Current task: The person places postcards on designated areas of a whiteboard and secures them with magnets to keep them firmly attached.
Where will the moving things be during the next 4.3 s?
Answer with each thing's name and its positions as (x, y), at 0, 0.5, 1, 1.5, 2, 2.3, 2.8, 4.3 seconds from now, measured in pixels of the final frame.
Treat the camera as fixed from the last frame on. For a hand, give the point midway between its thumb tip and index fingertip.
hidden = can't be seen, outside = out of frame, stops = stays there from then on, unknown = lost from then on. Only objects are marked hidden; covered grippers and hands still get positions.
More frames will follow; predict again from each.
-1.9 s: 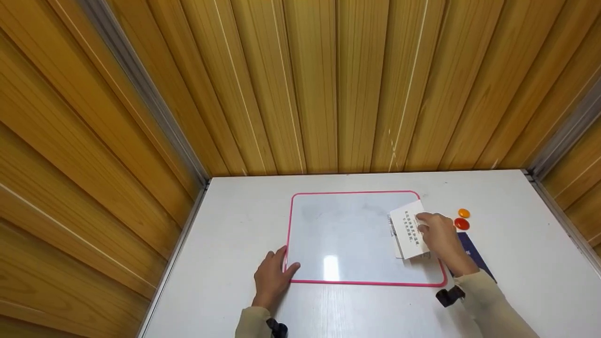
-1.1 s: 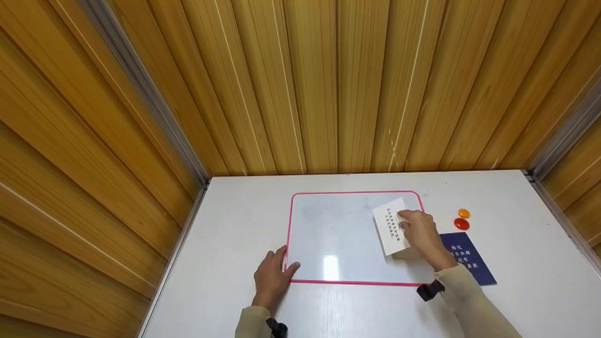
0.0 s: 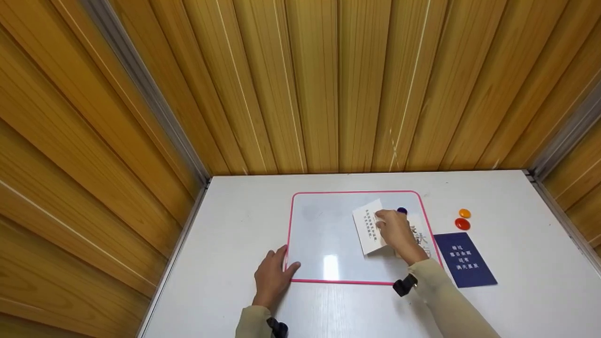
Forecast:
right hand: (382, 221) (380, 224) (380, 231) stops

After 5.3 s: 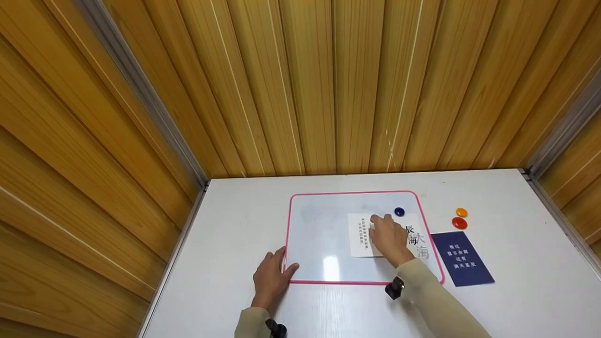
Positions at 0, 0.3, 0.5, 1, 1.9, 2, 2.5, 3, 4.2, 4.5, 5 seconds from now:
right hand: (376, 228) (380, 225) (383, 221) (396, 214) (421, 209) (423, 208) (436, 208) (454, 207) (470, 215) (473, 216) (474, 219)

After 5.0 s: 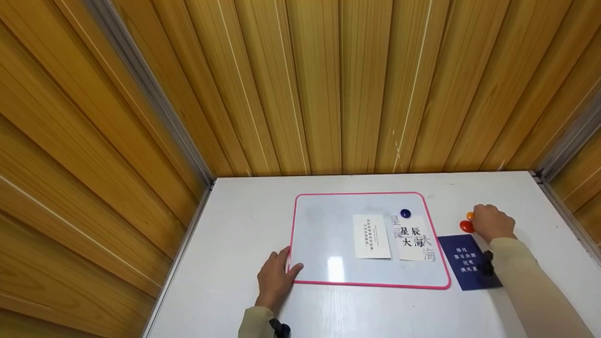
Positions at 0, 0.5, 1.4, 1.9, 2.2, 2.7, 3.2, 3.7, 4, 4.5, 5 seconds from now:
orange round magnet: (470, 216) (471, 216) (466, 212) (462, 208) (458, 205) (451, 203) (443, 201) (431, 200) (424, 200) (415, 200) (407, 200)
right hand: (483, 222) (481, 222) (476, 220) (469, 215) (465, 214) (458, 211) (449, 209) (436, 207) (430, 207) (420, 207) (412, 207)

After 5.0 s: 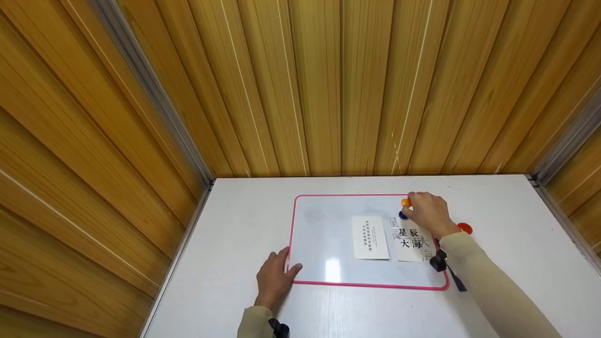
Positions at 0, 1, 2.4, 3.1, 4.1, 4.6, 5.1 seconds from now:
orange round magnet: (406, 202) (392, 203) (374, 209) (367, 212) stops
right hand: (411, 208) (398, 210) (379, 216) (373, 219) stops

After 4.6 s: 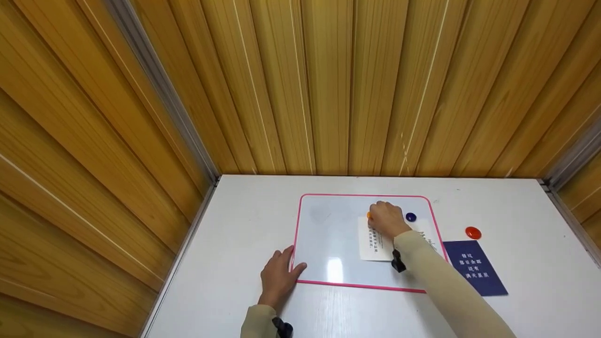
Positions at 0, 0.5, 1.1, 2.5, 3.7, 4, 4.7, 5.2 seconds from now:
right hand: (378, 222) (379, 221) (379, 221) (380, 215) (391, 215) (396, 218) (409, 227) (420, 231)

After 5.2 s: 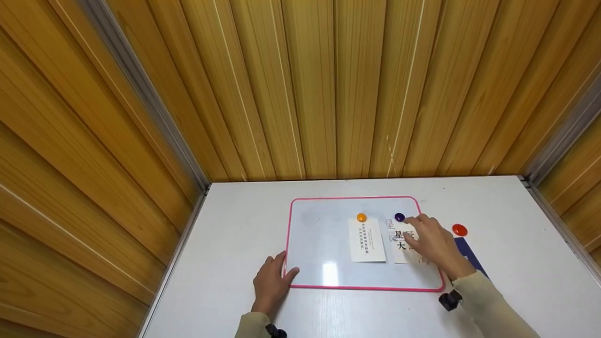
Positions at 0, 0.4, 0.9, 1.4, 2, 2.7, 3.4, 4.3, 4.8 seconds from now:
dark blue postcard: (469, 255) (469, 255) (469, 255) (469, 255) (469, 255) (469, 255) (456, 262) stops
right hand: (409, 231) (419, 236) (434, 245) (448, 254) (458, 260) (460, 263) (460, 263) (477, 263) (481, 259)

